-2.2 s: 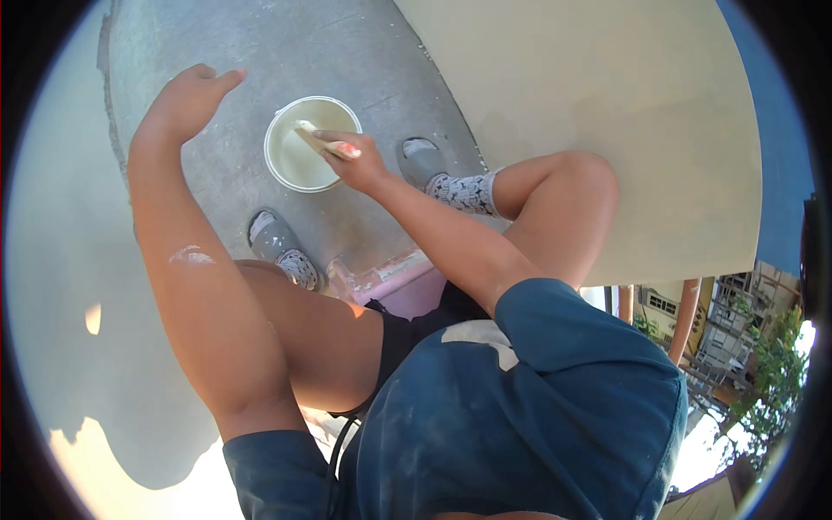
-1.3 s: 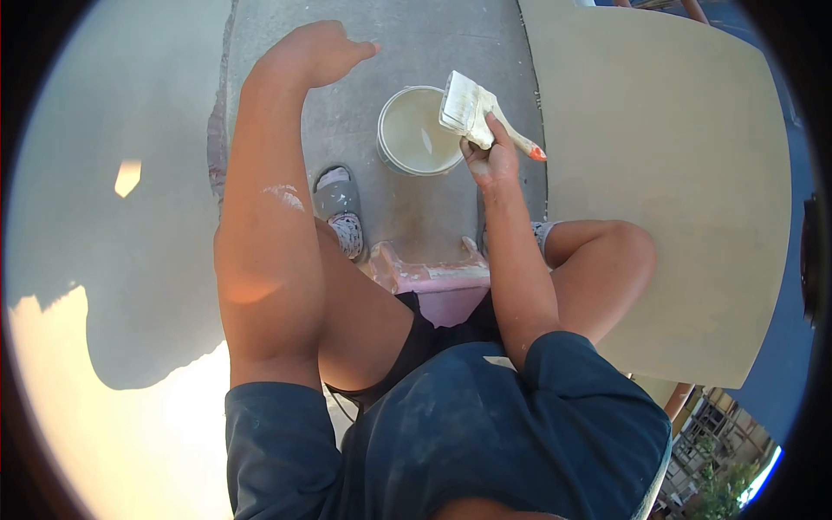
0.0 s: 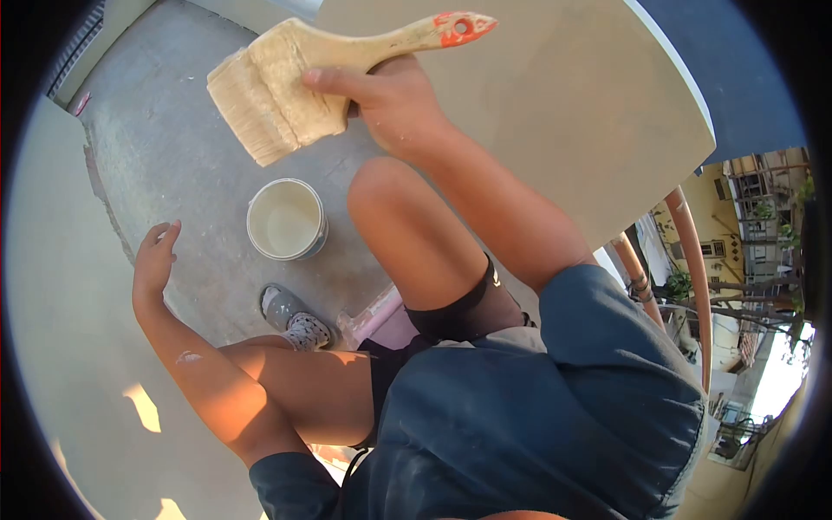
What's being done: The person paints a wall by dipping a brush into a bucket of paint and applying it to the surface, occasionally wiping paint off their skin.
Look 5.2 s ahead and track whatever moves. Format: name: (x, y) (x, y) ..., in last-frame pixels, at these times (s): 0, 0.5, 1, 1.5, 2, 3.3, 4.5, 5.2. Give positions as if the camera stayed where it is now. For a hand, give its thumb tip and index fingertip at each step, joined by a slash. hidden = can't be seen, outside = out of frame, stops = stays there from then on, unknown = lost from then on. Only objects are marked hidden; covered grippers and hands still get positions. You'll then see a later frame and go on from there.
wide wooden paintbrush with orange-tipped handle: (325, 71) (466, 134) (472, 125) (466, 129) (480, 128) (425, 132) (572, 1) (541, 5)
left hand: (178, 222)/(170, 227) (179, 261)/(172, 265) (189, 214)/(180, 219) (201, 203)/(189, 210) (206, 198)/(191, 203) (206, 205)/(193, 210) (217, 195)/(202, 198) (208, 195)/(196, 198)
right hand: (311, 80)/(317, 73) (458, 138)/(462, 131) (468, 133)/(472, 125) (463, 135)/(464, 127) (475, 135)/(477, 125) (434, 129)/(436, 124) (542, 14)/(557, 11) (520, 23)/(532, 14)

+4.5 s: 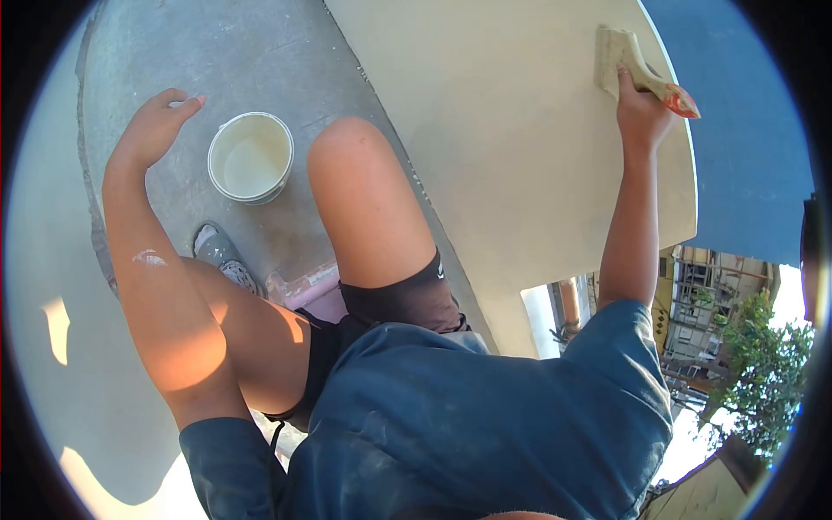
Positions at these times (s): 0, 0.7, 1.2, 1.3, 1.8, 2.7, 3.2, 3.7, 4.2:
wide wooden paintbrush with orange-tipped handle: (637, 70) (610, 60) (656, 65) (574, 63) (560, 58) (583, 68) (626, 60) (606, 64) (641, 114)
right hand: (605, 67)/(617, 70) (584, 65)/(597, 63) (626, 63)/(641, 69) (585, 66)/(601, 70) (578, 66)/(573, 56) (604, 86)/(604, 72) (634, 81)/(634, 68) (629, 85)/(629, 73) (655, 125)/(661, 103)

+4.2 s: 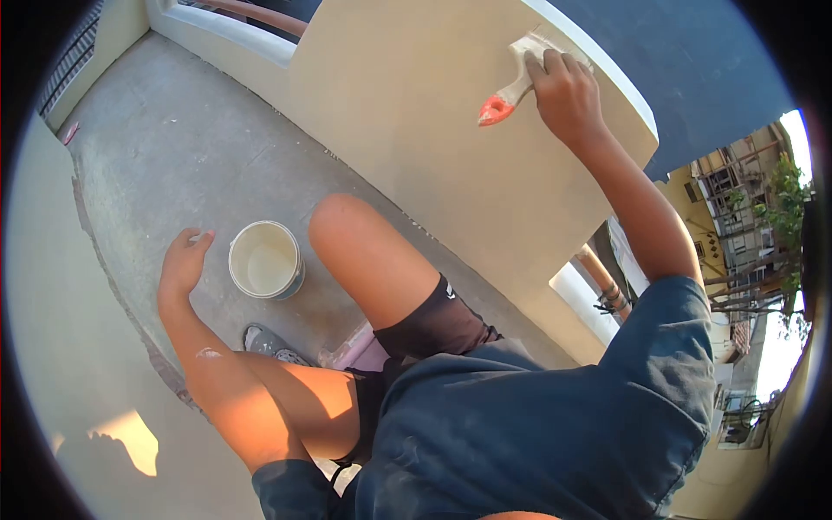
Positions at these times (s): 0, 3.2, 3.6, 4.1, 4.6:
wide wooden paintbrush with orange-tipped handle: (526, 73) hidden (252, 256) (261, 262) (278, 233)

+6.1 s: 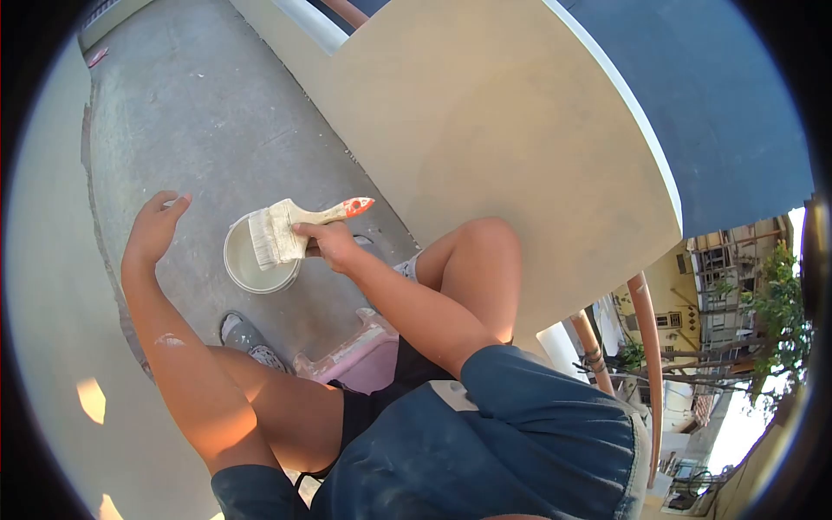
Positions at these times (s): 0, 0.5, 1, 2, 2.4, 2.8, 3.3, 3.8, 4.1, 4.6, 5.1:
wide wooden paintbrush with orange-tipped handle: (296, 224) (441, 95) (502, 72) (464, 70) (503, 52) (588, 27) (565, 69) (604, 83) (603, 101) (507, 34) (467, 33)
left hand: (185, 196)/(171, 196) (173, 214)/(163, 213) (165, 226)/(155, 227) (163, 229)/(154, 230) (168, 223)/(157, 223) (178, 214)/(168, 215) (187, 210)/(174, 211) (187, 210)/(176, 212) (195, 209)/(182, 209) (202, 200)/(185, 199) (199, 196)/(183, 196)
right hand: (298, 218)/(295, 216) (440, 92)/(438, 88) (490, 70)/(497, 69) (463, 79)/(480, 77) (506, 52)/(520, 47) (567, 35)/(576, 23) (550, 75)/(558, 58) (582, 89)/(591, 74) (582, 104)/(590, 90) (500, 46)/(516, 44) (465, 40)/(482, 40)

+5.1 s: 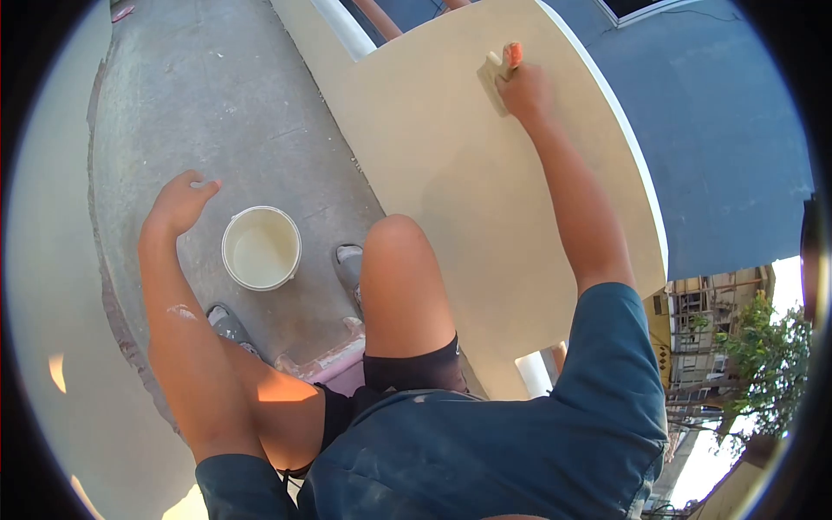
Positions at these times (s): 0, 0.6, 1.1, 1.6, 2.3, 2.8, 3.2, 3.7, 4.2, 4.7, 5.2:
wide wooden paintbrush with orange-tipped handle: (501, 71) (598, 36) (624, 83) (567, 123) (643, 139) (636, 140) (510, 89) outside outside outside outside
right hand: (498, 78)/(512, 80) (579, 45)/(593, 48) (606, 89)/(616, 84) (575, 128)/(585, 119) (649, 144)/(654, 128) (632, 147)/(640, 130) (507, 100)/(517, 89) (532, 5)/(549, 6) (524, 3)/(539, 2) (523, 1)/outside outside

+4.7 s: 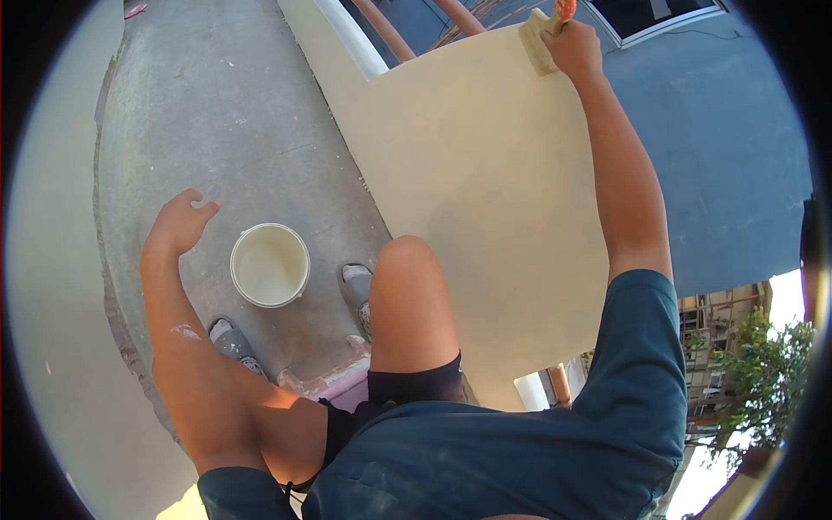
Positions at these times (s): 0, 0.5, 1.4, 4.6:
wide wooden paintbrush with orange-tipped handle: (545, 30) (579, 15) (516, 27) (261, 264)
left hand: (215, 205)/(195, 199) (211, 205)/(192, 197) (214, 202)/(195, 197) (184, 233)/(168, 233)
right hand: (540, 34)/(555, 33) (570, 22)/(586, 22) (510, 28)/(521, 31) (258, 274)/(249, 255)

